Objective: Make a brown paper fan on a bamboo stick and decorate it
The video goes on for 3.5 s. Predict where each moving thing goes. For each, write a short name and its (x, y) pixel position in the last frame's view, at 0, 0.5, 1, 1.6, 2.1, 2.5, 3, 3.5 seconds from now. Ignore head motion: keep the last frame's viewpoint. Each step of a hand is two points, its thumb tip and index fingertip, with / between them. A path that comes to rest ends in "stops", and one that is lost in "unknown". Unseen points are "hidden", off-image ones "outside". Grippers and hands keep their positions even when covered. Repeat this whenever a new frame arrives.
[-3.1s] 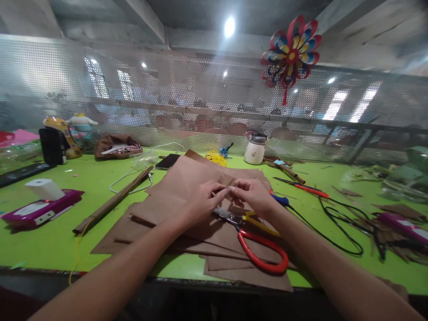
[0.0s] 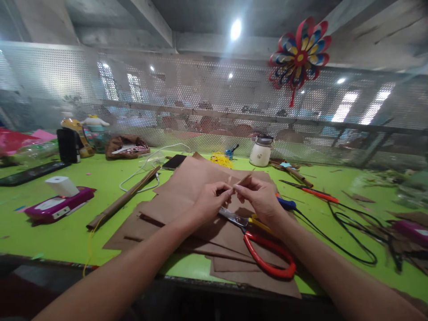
small folded brown paper piece: (241, 182) (242, 182) (242, 182) (237, 188) (250, 176) (243, 183) (242, 180) (235, 185)
small folded brown paper piece: hidden hidden (229, 185) (224, 189) (221, 187) (220, 182) (212, 178) hidden
left hand: (235, 191)/(233, 198) (234, 192)/(234, 198) (233, 193)/(233, 199) (229, 195)/(227, 199) (231, 189)/(233, 190) (227, 189)/(219, 169) (217, 187)/(216, 179) (237, 196)/(238, 199)
right hand: (235, 186)/(239, 191) (235, 186)/(237, 190) (233, 188)/(234, 193) (230, 194)/(228, 197) (239, 183)/(239, 184) (238, 191)/(237, 187) (240, 185)/(236, 190) (231, 187)/(221, 189)

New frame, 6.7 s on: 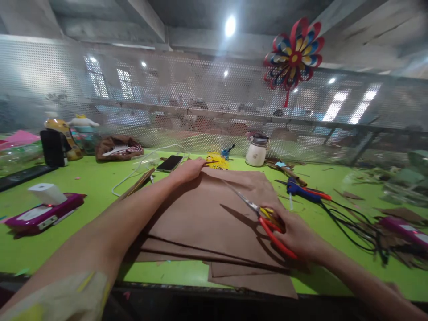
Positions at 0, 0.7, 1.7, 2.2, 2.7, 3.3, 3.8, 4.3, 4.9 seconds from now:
red and yellow scissors: (266, 219) (266, 190) (236, 176) (246, 189) (242, 206) (246, 212) stops
large brown paper sheet: (207, 212) (218, 213) (221, 220) (222, 213) (223, 224) stops
small folded brown paper piece: hidden hidden hidden hidden (210, 151) (227, 186) (230, 187) (236, 185) (236, 193)
small folded brown paper piece: hidden hidden hidden hidden (203, 155) (219, 189) (221, 189) (224, 187) (220, 186)
left hand: (201, 168)/(205, 165) (195, 172)/(193, 173) (193, 169)/(193, 171) (196, 169)/(196, 171) (211, 157)/(216, 159) (230, 194)/(234, 196) (234, 194)/(243, 194) (237, 197)/(249, 190) (232, 187)/(243, 188)
right hand: (269, 229)/(260, 208) (267, 194)/(260, 184) (237, 182)/(231, 175) (251, 195)/(241, 182) (249, 210)/(240, 197) (248, 203)/(246, 201) (231, 197)/(226, 198) (240, 195)/(233, 190) (238, 194)/(240, 198)

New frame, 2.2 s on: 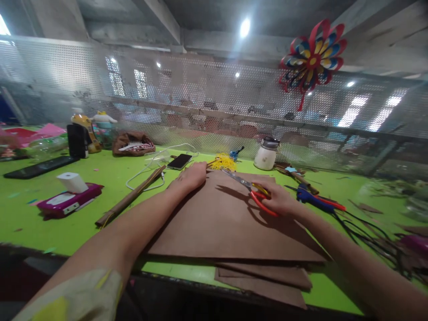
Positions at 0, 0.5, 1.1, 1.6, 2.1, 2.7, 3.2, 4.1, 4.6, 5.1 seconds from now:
red and yellow scissors: (255, 192) (251, 208) (255, 215) stops
large brown paper sheet: (229, 214) (231, 226) stops
small folded brown paper piece: hidden (222, 152) (236, 187) (240, 188) (247, 187) (245, 194) (247, 193) (254, 187) (262, 188) (259, 188)
small folded brown paper piece: hidden (215, 155) (228, 190) (231, 189) (234, 187) (229, 186) (232, 190) (233, 191) (235, 191) (240, 197)
left hand: (205, 168)/(205, 170) (222, 157)/(227, 160) (239, 196)/(243, 198) (244, 195)/(252, 196) (247, 198)/(259, 193) (242, 189)/(253, 190) (249, 197)/(256, 198) (252, 200)/(250, 205) (255, 201)/(252, 208) (252, 202)/(250, 213)
right hand: (260, 198)/(250, 184) (257, 213)/(248, 199) (257, 206)/(255, 203) (240, 198)/(235, 198) (250, 197)/(243, 192) (248, 196)/(249, 200) (249, 194)/(251, 200) (250, 194)/(247, 193) (255, 202)/(253, 197) (254, 197)/(253, 196)

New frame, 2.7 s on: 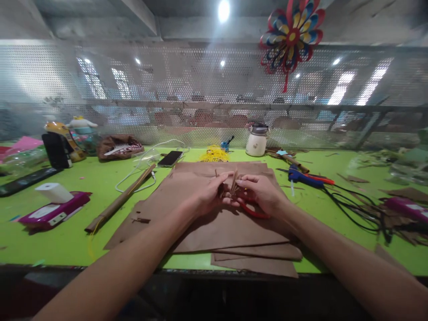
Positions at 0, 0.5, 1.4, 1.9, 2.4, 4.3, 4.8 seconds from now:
small folded brown paper piece: (234, 182) (236, 181) (242, 173) (248, 174) (246, 173) (243, 172) (255, 169)
small folded brown paper piece: (218, 177) (220, 180) (221, 181) (222, 180) (228, 185) (229, 186) hidden
left hand: (231, 177)/(241, 177) (237, 184)/(245, 184) (240, 187)/(239, 192) (242, 187)/(241, 194) (240, 188)/(239, 199) (234, 191)/(233, 197) (196, 171)/(200, 170)
right hand: (236, 183)/(238, 187) (237, 181)/(240, 187) (238, 181)/(236, 181) (243, 188)/(240, 184) (242, 183)/(242, 183) (237, 180)/(236, 179) (245, 174)/(248, 178)

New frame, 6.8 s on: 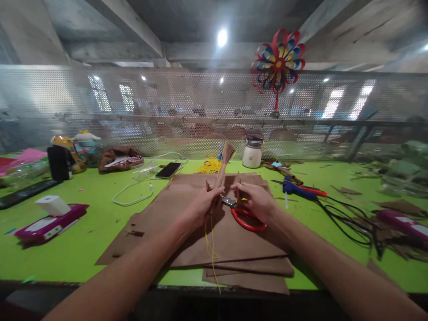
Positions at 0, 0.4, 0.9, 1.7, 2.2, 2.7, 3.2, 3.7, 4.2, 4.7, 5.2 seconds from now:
blue hot glue gun: (297, 190) (297, 190) (297, 190) (297, 190) (297, 190) (297, 190) (285, 184) (273, 173) (248, 171) (243, 186) (242, 185)
folded brown paper fan with yellow string: (221, 175) (219, 176) (227, 181) (228, 178) (227, 175) (214, 173) (207, 169) (210, 168) (209, 163) (215, 167) (214, 167)
small folded brown paper piece: (239, 186) (232, 191) (229, 198) (232, 191) (232, 188) (225, 180) (222, 179) (223, 182) (223, 182) (222, 189) (222, 189)
left hand: (226, 190)/(222, 198) (224, 190)/(229, 195) (227, 194)/(233, 202) (226, 190)/(231, 201) (225, 188)/(228, 199) (216, 184)/(219, 191) (216, 182)/(220, 188) (219, 185)/(221, 190) (221, 192)/(223, 189) (226, 195)/(224, 194) (225, 195)/(224, 195)
right hand: (237, 186)/(233, 189) (231, 191)/(228, 192) (230, 191)/(230, 200) (234, 185)/(230, 199) (237, 184)/(231, 194) (273, 173)/(272, 174) (292, 191)/(291, 183) (273, 180)/(276, 183) (255, 182)/(249, 187) (247, 196)/(252, 204) (248, 192)/(252, 201)

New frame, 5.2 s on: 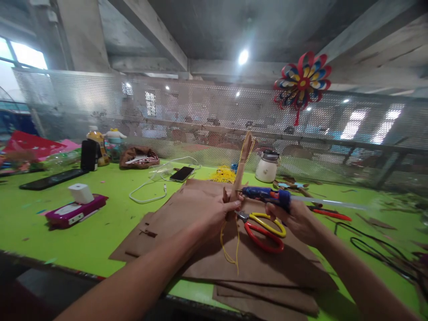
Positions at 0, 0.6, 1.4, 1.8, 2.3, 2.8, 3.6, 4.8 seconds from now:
blue hot glue gun: (270, 196) (271, 197) (270, 196) (275, 192) (275, 196) (259, 196) (273, 200) hidden
folded brown paper fan with yellow string: (239, 174) (239, 174) (240, 175) (237, 171) (233, 173) (230, 174) (244, 173) (240, 171)
small folded brown paper piece: (241, 198) (241, 198) (241, 198) (241, 193) (239, 189) (237, 191) hidden (252, 190)
left hand: (244, 204)/(242, 204) (244, 203)/(243, 203) (244, 203)/(242, 205) (241, 202)/(241, 198) (236, 199)/(239, 196) (237, 199)/(238, 197) (246, 209)/(242, 210) (244, 205)/(248, 198)
right hand: (270, 205)/(272, 215) (270, 205)/(276, 217) (269, 206)/(276, 215) (272, 201)/(267, 191) (282, 203)/(276, 197) (267, 198)/(263, 193) (236, 201)/(234, 200) (256, 183)/(255, 193)

